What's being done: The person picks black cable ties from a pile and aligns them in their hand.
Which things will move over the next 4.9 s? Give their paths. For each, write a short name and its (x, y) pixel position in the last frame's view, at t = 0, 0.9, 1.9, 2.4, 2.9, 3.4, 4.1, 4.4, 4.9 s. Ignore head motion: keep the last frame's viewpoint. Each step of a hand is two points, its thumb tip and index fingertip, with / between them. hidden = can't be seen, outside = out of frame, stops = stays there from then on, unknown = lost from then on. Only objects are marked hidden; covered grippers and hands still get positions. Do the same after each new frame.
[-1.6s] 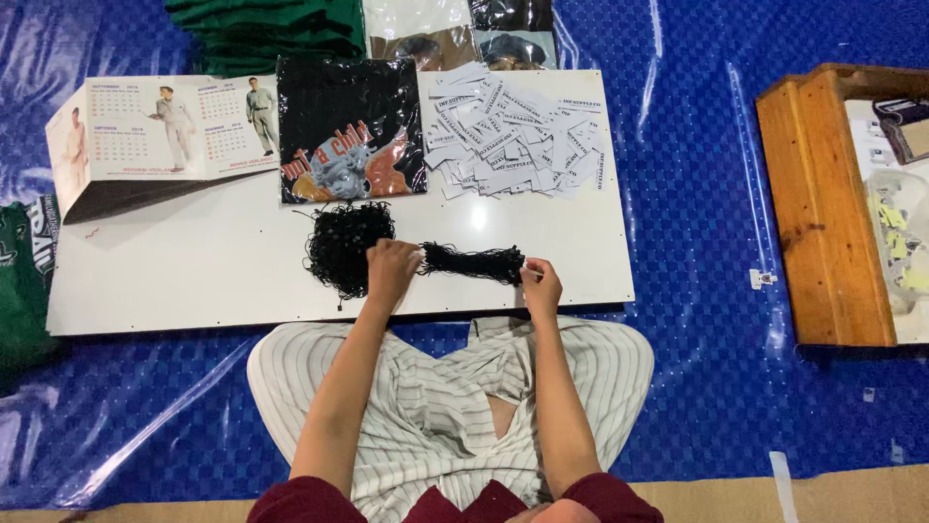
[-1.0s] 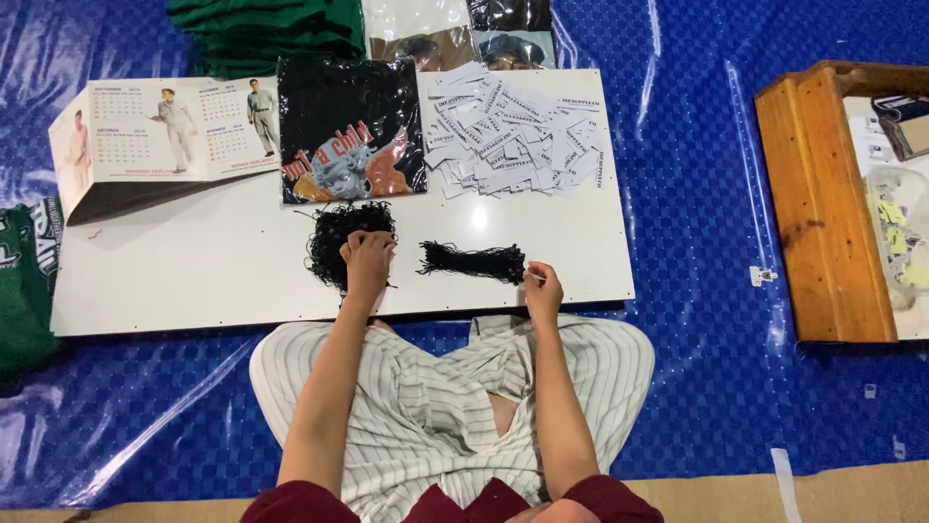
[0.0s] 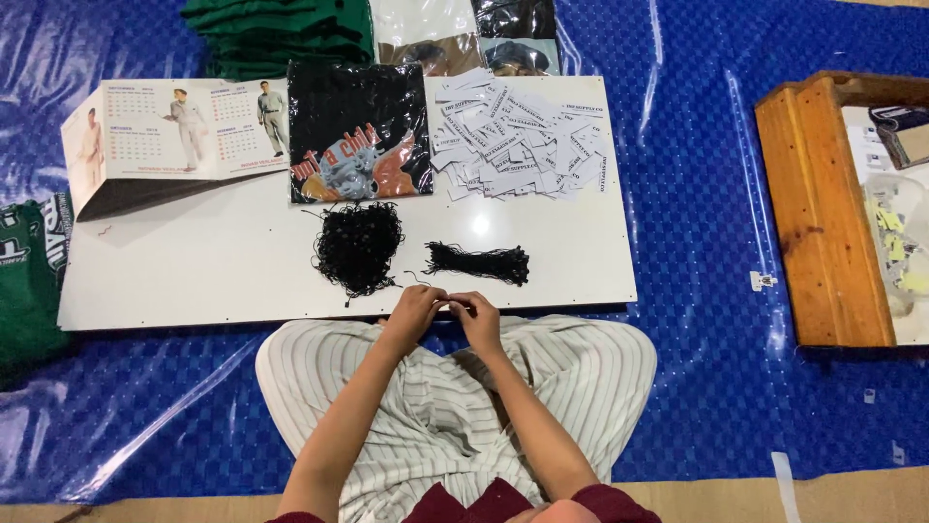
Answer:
black cable tie: (431, 289) (479, 263) hidden hidden hidden hidden hidden hidden hidden
black cable tie: hidden hidden hidden (369, 260) (345, 253) (460, 298) (466, 284) (473, 266) (477, 257)
left hand: (448, 303)/(445, 297) (435, 259)/(431, 256) (397, 264)/(371, 249) (373, 256)/(371, 251) (346, 247)/(330, 244) (441, 294)/(440, 281) (432, 287)/(432, 285) (427, 268)/(427, 262) (434, 257)/(435, 253)
right hand: (452, 299)/(450, 296) (525, 267)/(524, 261) (531, 272)/(532, 264) (532, 274)/(532, 267) (532, 276)/(533, 266) (490, 285)/(490, 279) (502, 282)/(508, 276) (518, 268)/(520, 262) (521, 261)/(524, 256)

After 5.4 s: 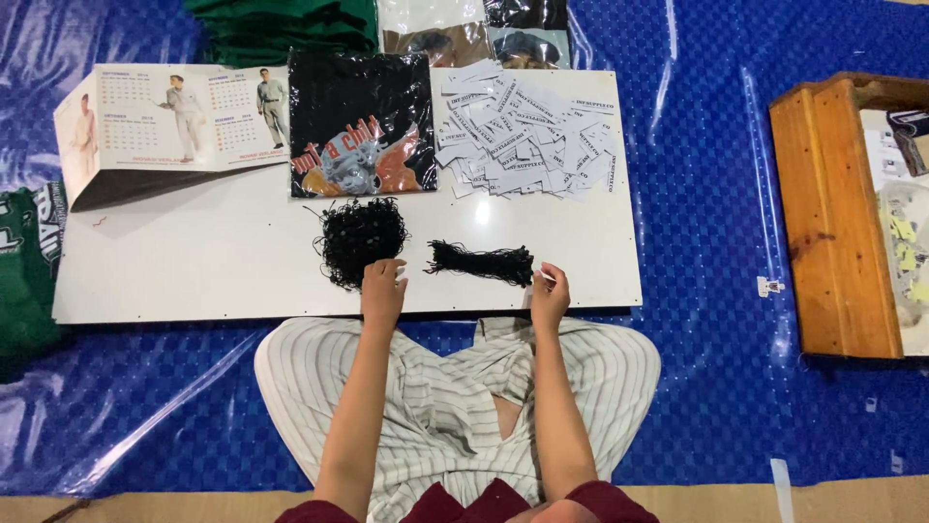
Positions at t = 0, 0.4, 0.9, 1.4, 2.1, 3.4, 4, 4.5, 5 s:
black cable tie: hidden hidden (380, 274) (441, 295) (461, 301) hidden hidden hidden hidden
black cable tie: hidden hidden hidden hidden hidden hidden hidden (392, 272) (433, 294)
left hand: (404, 279)/(402, 263) (390, 284)/(390, 277) (396, 285)/(391, 282) (462, 305)/(459, 298) (458, 301)/(459, 295) (414, 261)/(406, 252) (391, 293)/(388, 281) (408, 276)/(404, 272) (447, 303)/(445, 297)
right hand: (537, 273)/(543, 265) (540, 276)/(545, 268) (536, 279)/(541, 271) (469, 302)/(469, 294) (476, 295)/(474, 293) (536, 268)/(541, 264) (534, 271)/(537, 264) (534, 274)/(538, 265) (460, 305)/(462, 291)

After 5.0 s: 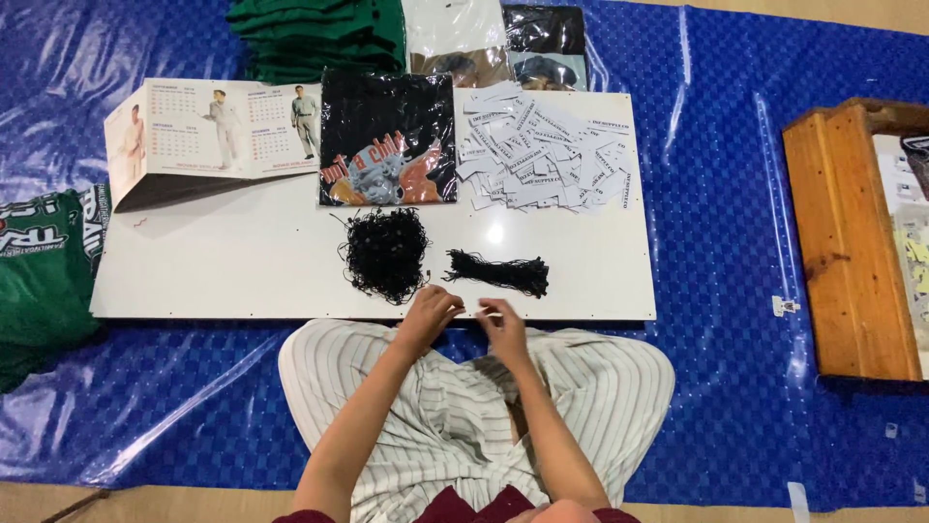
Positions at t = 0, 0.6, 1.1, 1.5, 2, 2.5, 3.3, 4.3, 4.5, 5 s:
black cable tie: (450, 301) (475, 295) (459, 297) (440, 308) (454, 323) stops
left hand: (464, 310)/(462, 304) (446, 290)/(451, 289) (421, 283)/(424, 279) (413, 286)/(412, 275) (380, 267)/(374, 261) (406, 292)/(401, 282) (369, 242)/(373, 235) (388, 270)/(386, 267) (373, 268)/(375, 262) (376, 254)/(376, 258)
right hand: (476, 312)/(479, 299) (510, 297)/(506, 298) (496, 307)/(493, 308) (469, 330)/(467, 333) (485, 317)/(479, 310) stops

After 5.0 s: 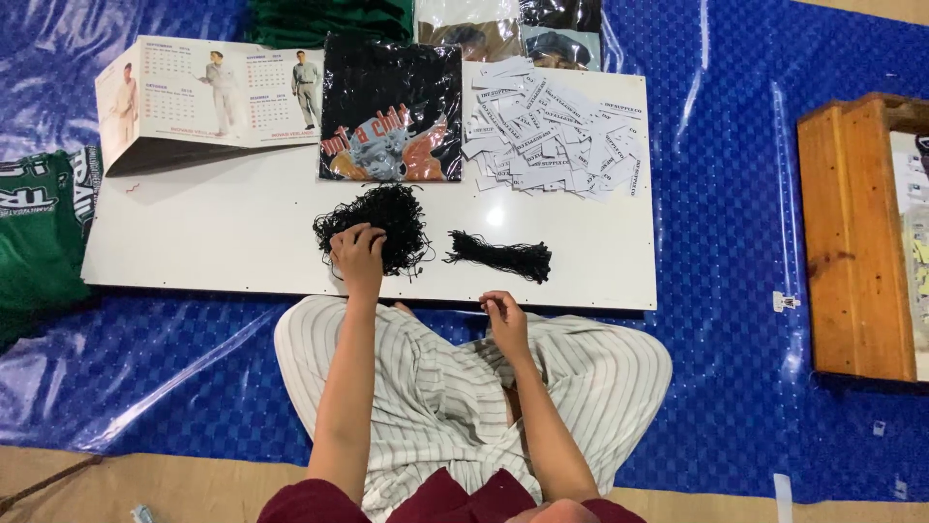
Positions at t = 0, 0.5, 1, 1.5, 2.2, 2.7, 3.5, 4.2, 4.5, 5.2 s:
black cable tie: (457, 309) (468, 301) (487, 286) (502, 255) hidden hidden hidden hidden hidden hidden
black cable tie: hidden hidden hidden hidden hidden hidden hidden (449, 287) (452, 286) (483, 269)
left hand: (378, 234)/(378, 238) (480, 305)/(477, 301) (466, 283)/(463, 279) (455, 247)/(454, 244) (422, 234)/(417, 227) (353, 247)/(351, 242) (366, 236)/(361, 231) (471, 293)/(470, 289) (470, 292)/(470, 290) (434, 260)/(435, 259)
right hand: (491, 300)/(483, 296) (478, 302)/(477, 294) (520, 284)/(518, 284) (550, 260)/(551, 264) (550, 262)/(555, 261) (548, 267)/(553, 262) (549, 269)/(554, 262) (475, 292)/(478, 282) (477, 287)/(476, 286) (530, 274)/(533, 273)

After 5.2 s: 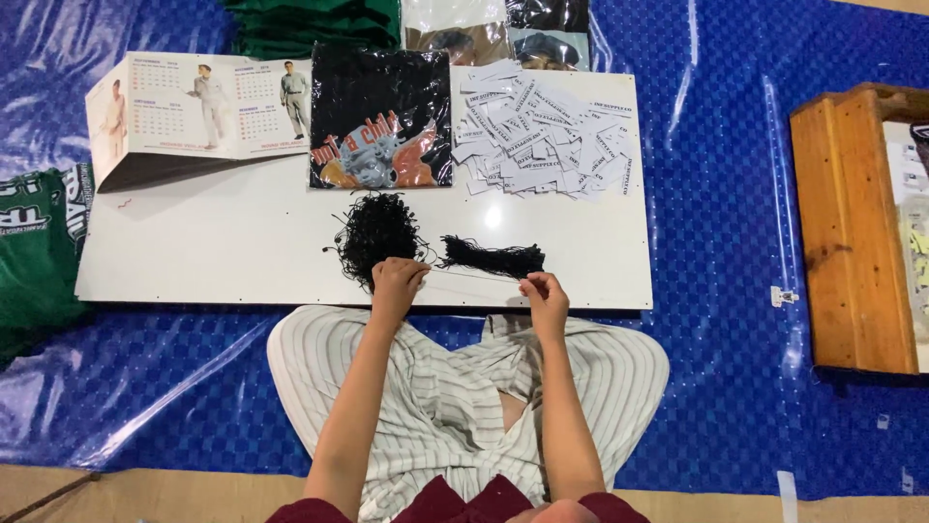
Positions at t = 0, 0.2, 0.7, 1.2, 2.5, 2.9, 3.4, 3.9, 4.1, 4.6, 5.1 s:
black cable tie: (476, 276) (489, 269) (494, 258) hidden hidden hidden hidden hidden hidden hidden hidden
black cable tie: hidden hidden hidden (404, 270) (467, 307) (460, 298) (478, 284) (491, 262) (496, 257) (498, 260) hidden
left hand: (427, 269)/(428, 267) (441, 267)/(440, 263) (450, 254)/(447, 253) (407, 268)/(405, 264) (515, 332)/(518, 325) (474, 293)/(479, 284) (448, 280)/(446, 275) (444, 262)/(445, 258) (451, 250)/(454, 248) (454, 267)/(455, 258) (457, 301)/(459, 300)
right hand: (524, 280)/(527, 279) (535, 274)/(541, 271) (539, 262)/(544, 255) (546, 267)/(550, 261) (471, 308)/(466, 309) (470, 311)/(456, 305) (506, 289)/(504, 283) (542, 265)/(541, 258) (541, 258)/(544, 256) (544, 262)/(550, 258) (557, 271)/(568, 263)

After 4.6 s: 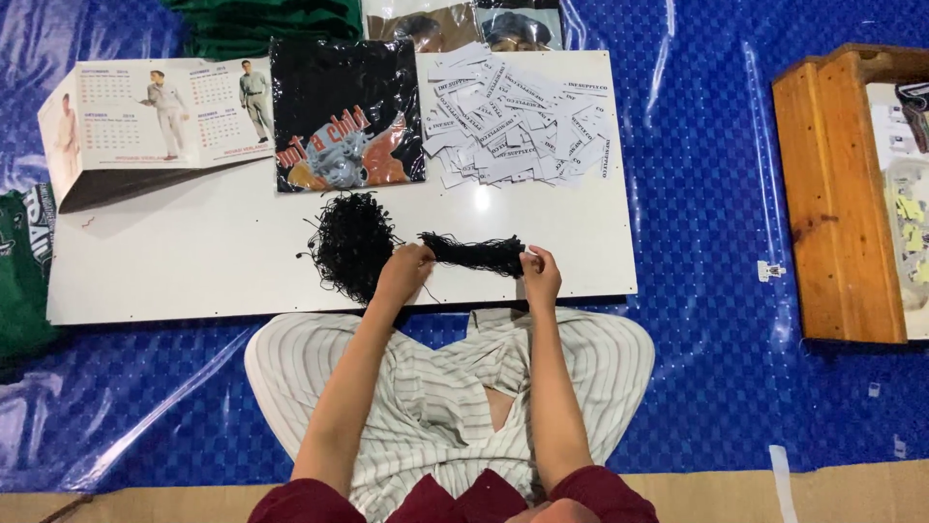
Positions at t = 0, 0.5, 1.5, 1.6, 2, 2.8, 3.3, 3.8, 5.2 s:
black cable tie: (427, 292) (427, 291) (448, 278) (454, 276) (472, 257) hidden hidden hidden hidden
left hand: (431, 266)/(432, 256) (437, 300)/(440, 299) (404, 267)/(405, 266) (409, 264)/(408, 263) (431, 250)/(428, 247) (385, 288)/(377, 261) (307, 247)/(312, 248) (386, 257)/(387, 252) (444, 299)/(445, 286)
right hand: (523, 255)/(530, 250) (536, 263)/(547, 254) (486, 284)/(484, 285) (495, 280)/(496, 282) (517, 258)/(520, 256) (532, 259)/(534, 259) (534, 263)/(535, 263) (533, 263)/(533, 260) (442, 298)/(445, 290)

